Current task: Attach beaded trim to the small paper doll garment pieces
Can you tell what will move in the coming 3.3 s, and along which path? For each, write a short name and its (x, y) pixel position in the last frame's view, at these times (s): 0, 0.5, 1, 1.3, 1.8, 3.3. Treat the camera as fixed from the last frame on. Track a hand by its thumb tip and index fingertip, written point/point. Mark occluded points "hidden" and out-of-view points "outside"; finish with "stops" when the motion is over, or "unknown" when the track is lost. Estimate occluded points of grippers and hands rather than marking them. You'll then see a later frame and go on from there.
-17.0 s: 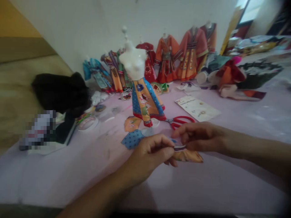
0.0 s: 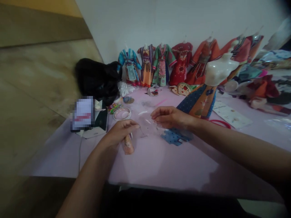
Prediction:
left hand: (142, 126)/(139, 127) (138, 126)/(135, 127) (138, 126)/(134, 128) (137, 126)/(134, 128) (136, 126)/(133, 129) (135, 126)/(132, 127)
right hand: (155, 121)/(153, 117) (155, 118)/(157, 119) (157, 122)/(158, 123) (156, 125)/(158, 124) (155, 121)/(158, 125) (152, 115)/(155, 118)

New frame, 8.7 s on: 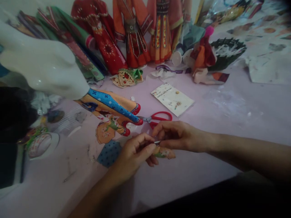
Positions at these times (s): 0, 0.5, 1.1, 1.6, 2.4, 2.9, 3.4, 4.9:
left hand: (158, 144)/(155, 146) (158, 145)/(157, 149) (157, 148)/(160, 151) (157, 148)/(159, 153) (155, 149)/(157, 155) (156, 148)/(159, 153) (155, 147)/(158, 151) (156, 145)/(160, 148)
right hand: (159, 148)/(155, 141) (159, 149)/(164, 150) (160, 148)/(164, 150) (159, 151)/(164, 151) (159, 150)/(163, 150) (161, 149)/(163, 148) (159, 151)/(163, 149) (161, 149)/(166, 150)

